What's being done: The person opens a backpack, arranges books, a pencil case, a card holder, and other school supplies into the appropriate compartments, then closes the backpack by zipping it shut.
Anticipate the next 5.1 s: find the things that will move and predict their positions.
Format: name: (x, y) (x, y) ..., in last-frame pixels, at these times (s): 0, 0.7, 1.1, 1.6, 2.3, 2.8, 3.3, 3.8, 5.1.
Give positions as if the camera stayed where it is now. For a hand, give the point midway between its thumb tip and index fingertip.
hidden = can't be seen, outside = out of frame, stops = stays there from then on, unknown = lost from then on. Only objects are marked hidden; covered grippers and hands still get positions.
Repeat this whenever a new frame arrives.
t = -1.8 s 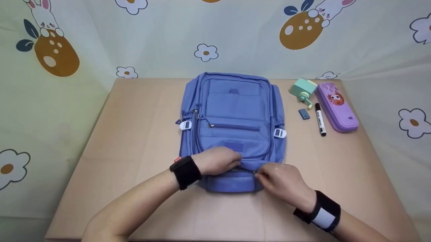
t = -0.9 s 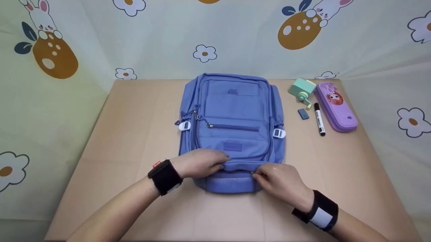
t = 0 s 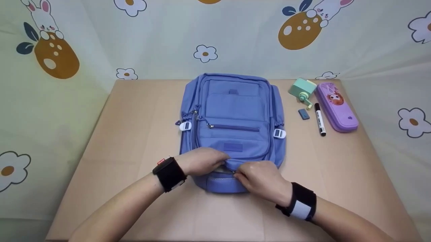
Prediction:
left hand: (223, 165) (223, 166) (224, 166) (230, 165) (232, 186) (233, 181) (216, 175) (203, 175) (195, 176)
right hand: (236, 178) (237, 174) (250, 169) (252, 169) (251, 169) (251, 169) (251, 169) (251, 170) (227, 172)

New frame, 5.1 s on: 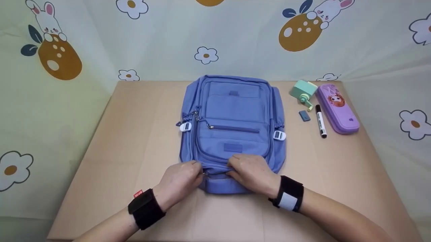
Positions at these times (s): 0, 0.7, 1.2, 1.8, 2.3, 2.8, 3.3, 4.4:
left hand: (194, 177) (174, 171) (177, 169) (173, 161) (172, 152) (171, 152) (172, 152) (177, 126)
right hand: (226, 173) (226, 173) (209, 175) (208, 172) (209, 173) (195, 170) (188, 167) (190, 168)

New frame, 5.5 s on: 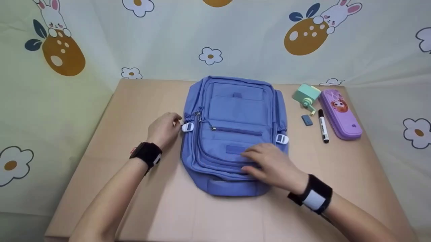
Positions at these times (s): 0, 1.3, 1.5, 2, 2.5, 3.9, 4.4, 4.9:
left hand: (178, 122) (192, 116) (191, 116) (190, 128) (190, 131) (187, 152) stops
right hand: (238, 163) (200, 118) (200, 118) (200, 119) (199, 137) (205, 149) (230, 169) (236, 172)

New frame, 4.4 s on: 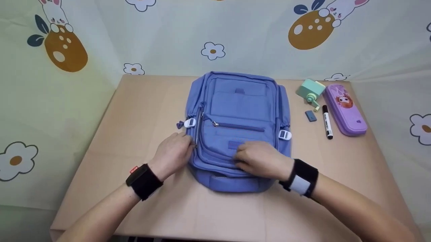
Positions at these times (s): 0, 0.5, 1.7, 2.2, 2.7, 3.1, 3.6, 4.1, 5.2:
left hand: (189, 147) (189, 147) (206, 163) (207, 163) (224, 168) (233, 170) (225, 165) (223, 166) (220, 162)
right hand: (233, 165) (239, 168) (255, 166) (262, 168) (262, 164) (262, 164) (262, 164) (263, 164) (228, 174)

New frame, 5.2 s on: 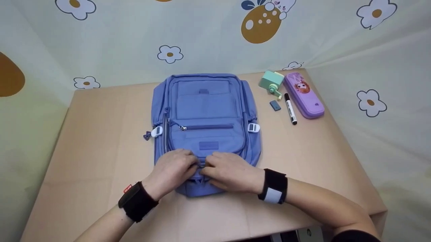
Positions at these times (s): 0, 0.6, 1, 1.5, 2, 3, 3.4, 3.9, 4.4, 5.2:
left hand: (194, 167) (194, 167) (192, 169) (193, 168) (211, 167) (217, 164) (217, 166) (224, 165) (230, 164) (227, 164)
right hand: (204, 178) (213, 170) (214, 171) (233, 165) (233, 164) (243, 162) (245, 161) (246, 163) (248, 162) (252, 150)

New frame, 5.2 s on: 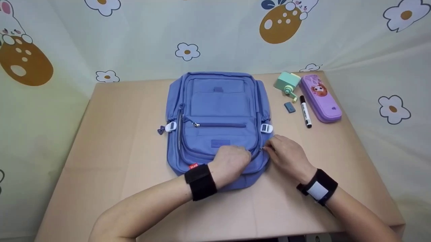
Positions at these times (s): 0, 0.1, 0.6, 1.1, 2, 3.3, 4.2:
right hand: (263, 150) (263, 149) (258, 152) (261, 144) (263, 139) (266, 128) (260, 113)

